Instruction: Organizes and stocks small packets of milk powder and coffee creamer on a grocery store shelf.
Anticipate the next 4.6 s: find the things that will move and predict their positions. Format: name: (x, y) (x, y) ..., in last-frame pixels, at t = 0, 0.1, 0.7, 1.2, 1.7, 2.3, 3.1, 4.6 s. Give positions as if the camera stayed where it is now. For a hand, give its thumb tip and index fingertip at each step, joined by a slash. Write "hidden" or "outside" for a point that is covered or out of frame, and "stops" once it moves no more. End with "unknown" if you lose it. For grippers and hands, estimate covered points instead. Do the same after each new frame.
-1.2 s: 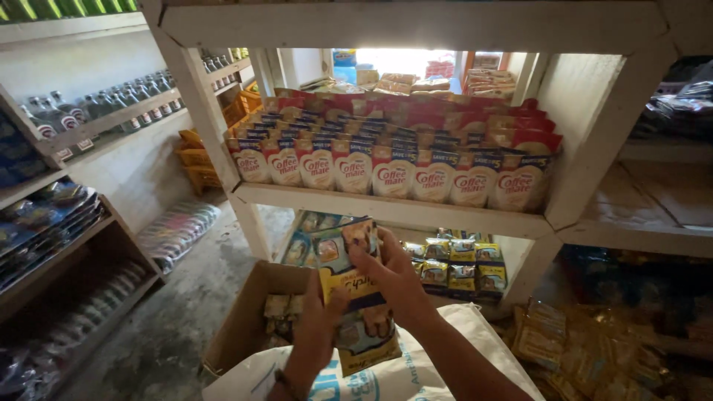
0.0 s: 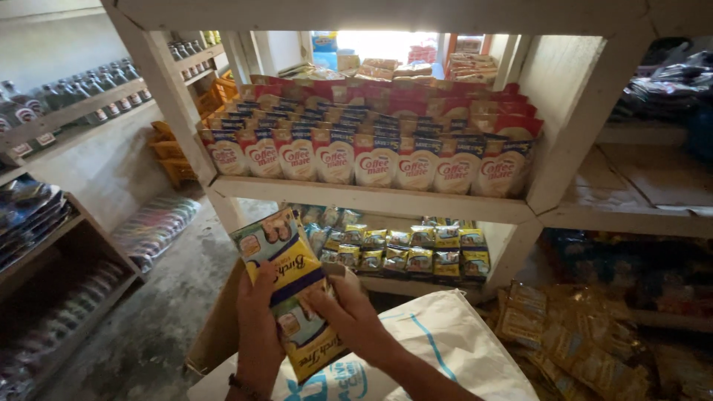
bundle of yellow Birch Tree milk sachets: (292, 295) (294, 299) (299, 295) (331, 280) (416, 206) (439, 206) (431, 209) (399, 253)
left hand: (267, 269)/(275, 262) (271, 270)/(277, 262) (272, 266)/(286, 266) (304, 255)/(315, 252) (402, 178)/(408, 150) (445, 223)/(426, 204) (430, 264)/(408, 238) (399, 246)/(363, 237)
right hand: (313, 294)/(313, 301) (317, 298)/(313, 304) (320, 313)/(317, 305) (356, 293)/(344, 275) (441, 194)/(461, 170) (463, 179)/(452, 177) (458, 180)/(443, 189) (442, 303)/(430, 301)

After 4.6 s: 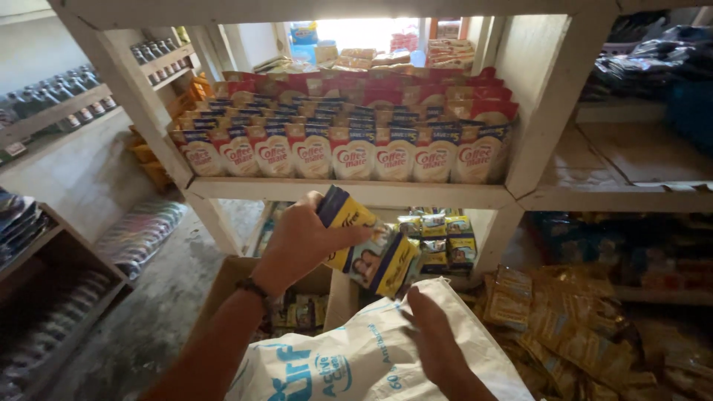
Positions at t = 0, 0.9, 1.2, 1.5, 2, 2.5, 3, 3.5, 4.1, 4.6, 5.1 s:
bundle of yellow Birch Tree milk sachets: (368, 243) (363, 307) (395, 234) (401, 225) (399, 228) (404, 225) (379, 244) (375, 251) (360, 270) (362, 313) (378, 322)
left hand: (366, 235)/(332, 228) (350, 211)/(331, 202) (342, 234)/(363, 238) (372, 256)/(383, 255) (386, 272)/(378, 254) (377, 279)/(383, 289) (368, 226)/(376, 224) (353, 227)/(373, 244) (338, 244)/(361, 253) (344, 288)/(361, 306) (367, 300)/(375, 313)
right hand: (418, 289)/(409, 288) (381, 262)/(369, 270) (428, 207)/(409, 216) (431, 200)/(413, 200) (426, 203)/(413, 203) (433, 198)/(421, 197) (404, 204)/(401, 200) (407, 208)/(376, 227) (375, 246)/(361, 250) (379, 301)/(370, 305) (386, 312)/(381, 315)

